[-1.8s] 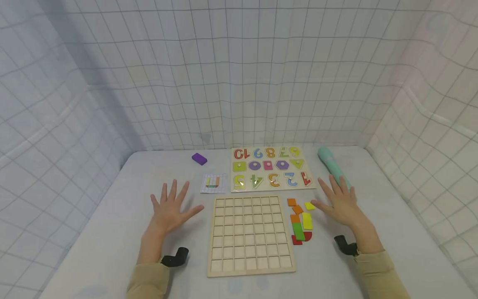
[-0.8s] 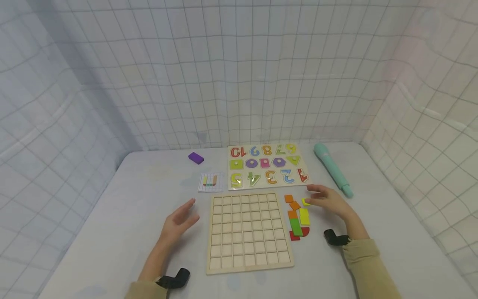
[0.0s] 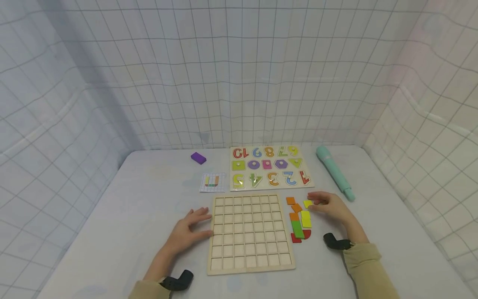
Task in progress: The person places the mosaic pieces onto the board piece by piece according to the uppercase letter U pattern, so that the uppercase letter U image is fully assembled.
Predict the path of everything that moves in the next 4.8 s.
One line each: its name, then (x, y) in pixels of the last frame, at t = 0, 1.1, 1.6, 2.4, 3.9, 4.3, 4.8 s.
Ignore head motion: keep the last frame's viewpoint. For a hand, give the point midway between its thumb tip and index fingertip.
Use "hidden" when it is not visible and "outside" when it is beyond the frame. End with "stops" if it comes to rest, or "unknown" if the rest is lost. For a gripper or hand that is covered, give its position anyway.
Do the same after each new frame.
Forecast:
yellow square mosaic tile: (308, 203) (308, 204) (307, 204) (307, 200) (227, 205) stops
right hand: (300, 201) (300, 203) (300, 202) (300, 199) (221, 203) (220, 206) (220, 207)

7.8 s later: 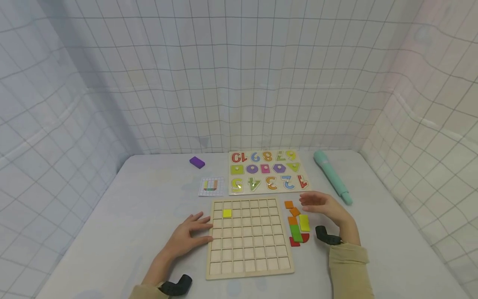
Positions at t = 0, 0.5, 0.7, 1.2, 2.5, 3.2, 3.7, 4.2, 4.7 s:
right hand: (294, 202) (295, 205) (295, 207) (297, 209) (298, 215) (298, 216) (296, 215) stops

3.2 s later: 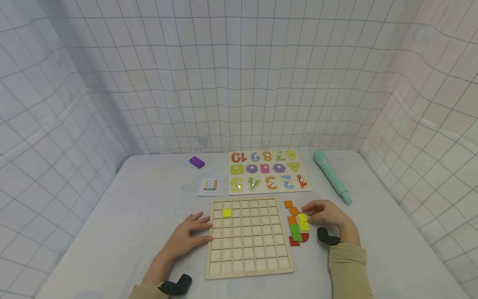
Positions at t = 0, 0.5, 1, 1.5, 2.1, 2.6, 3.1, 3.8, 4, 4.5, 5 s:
yellow square mosaic tile: (302, 218) (301, 217) (300, 216) (299, 213) (293, 196) (256, 199) (231, 211) (227, 219) stops
right hand: (297, 215) (296, 214) (293, 215) (293, 212) (287, 197) (249, 200) (223, 212) (219, 219) stops

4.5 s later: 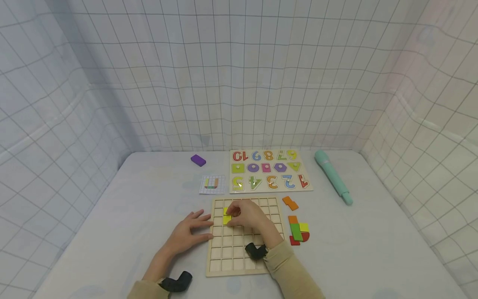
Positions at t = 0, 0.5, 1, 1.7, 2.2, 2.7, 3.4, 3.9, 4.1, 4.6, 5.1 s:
right hand: (220, 219) (220, 220) (220, 219) (226, 213) (255, 199) (280, 200) (291, 210) (292, 214) (292, 216) (293, 218) (293, 221)

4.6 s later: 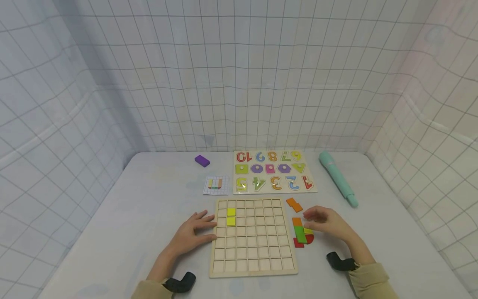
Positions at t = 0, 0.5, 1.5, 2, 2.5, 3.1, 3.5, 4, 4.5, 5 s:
yellow square mosaic tile: (308, 230) (308, 230) (308, 228) (308, 228) (308, 227) (307, 226) (307, 224) (302, 219) (278, 217) (250, 219)
right hand: (297, 220) (296, 222) (297, 226) (298, 226) (298, 227) (298, 225) (297, 223) (292, 219) (269, 215) (241, 217)

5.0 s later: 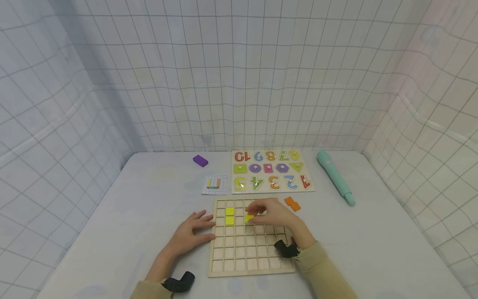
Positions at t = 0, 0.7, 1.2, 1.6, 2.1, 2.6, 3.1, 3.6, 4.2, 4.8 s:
yellow square mosaic tile: (249, 218) (230, 227) stops
right hand: (240, 217) (220, 226) (219, 228) (220, 228) (220, 229) (220, 229) (226, 222) (250, 210) (278, 211) (291, 222)

